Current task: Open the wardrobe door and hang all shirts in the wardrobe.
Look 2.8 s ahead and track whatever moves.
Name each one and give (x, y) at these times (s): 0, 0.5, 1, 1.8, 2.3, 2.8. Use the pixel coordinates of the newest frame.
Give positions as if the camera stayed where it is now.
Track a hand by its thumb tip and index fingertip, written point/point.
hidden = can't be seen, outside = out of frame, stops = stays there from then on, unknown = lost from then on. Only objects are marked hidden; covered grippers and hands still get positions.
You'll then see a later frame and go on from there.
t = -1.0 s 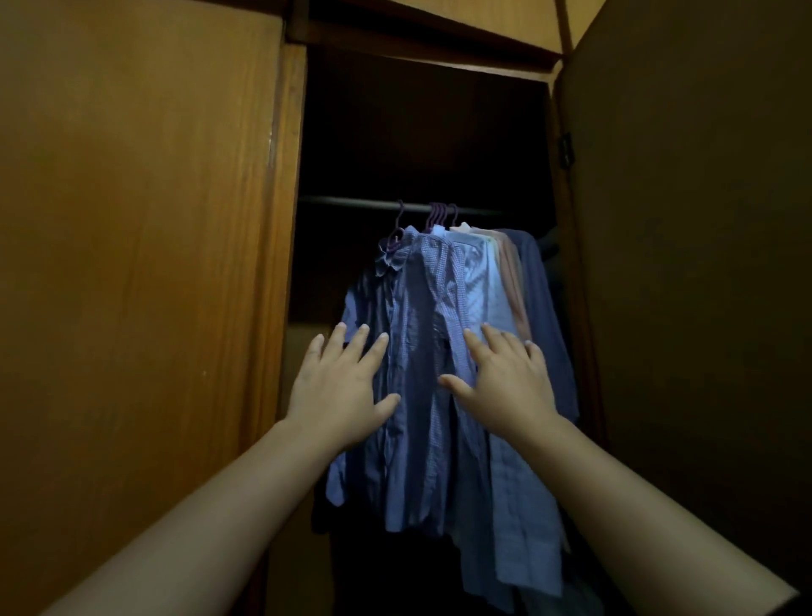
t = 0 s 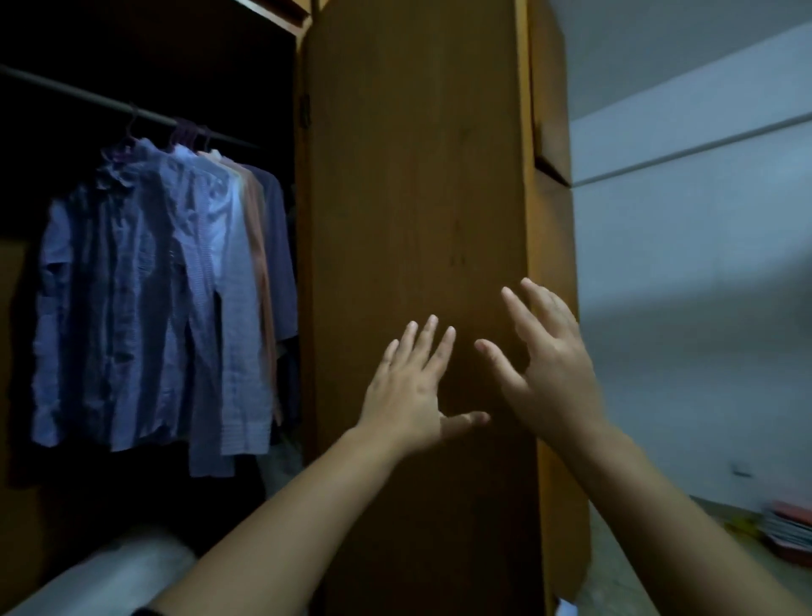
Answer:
wooden wardrobe door with cartoon sticker: (421, 305) (414, 305) (366, 324) (215, 337) (217, 324) (221, 322)
left hand: (489, 407)/(451, 318) (549, 411)/(499, 315) (438, 467)/(407, 329) (30, 446)/outside outside outside
right hand: (479, 339)/(501, 284) (531, 351)/(535, 311) (433, 368)/(442, 303) (70, 415)/(95, 326) (25, 415)/(68, 326) (33, 422)/(81, 331)

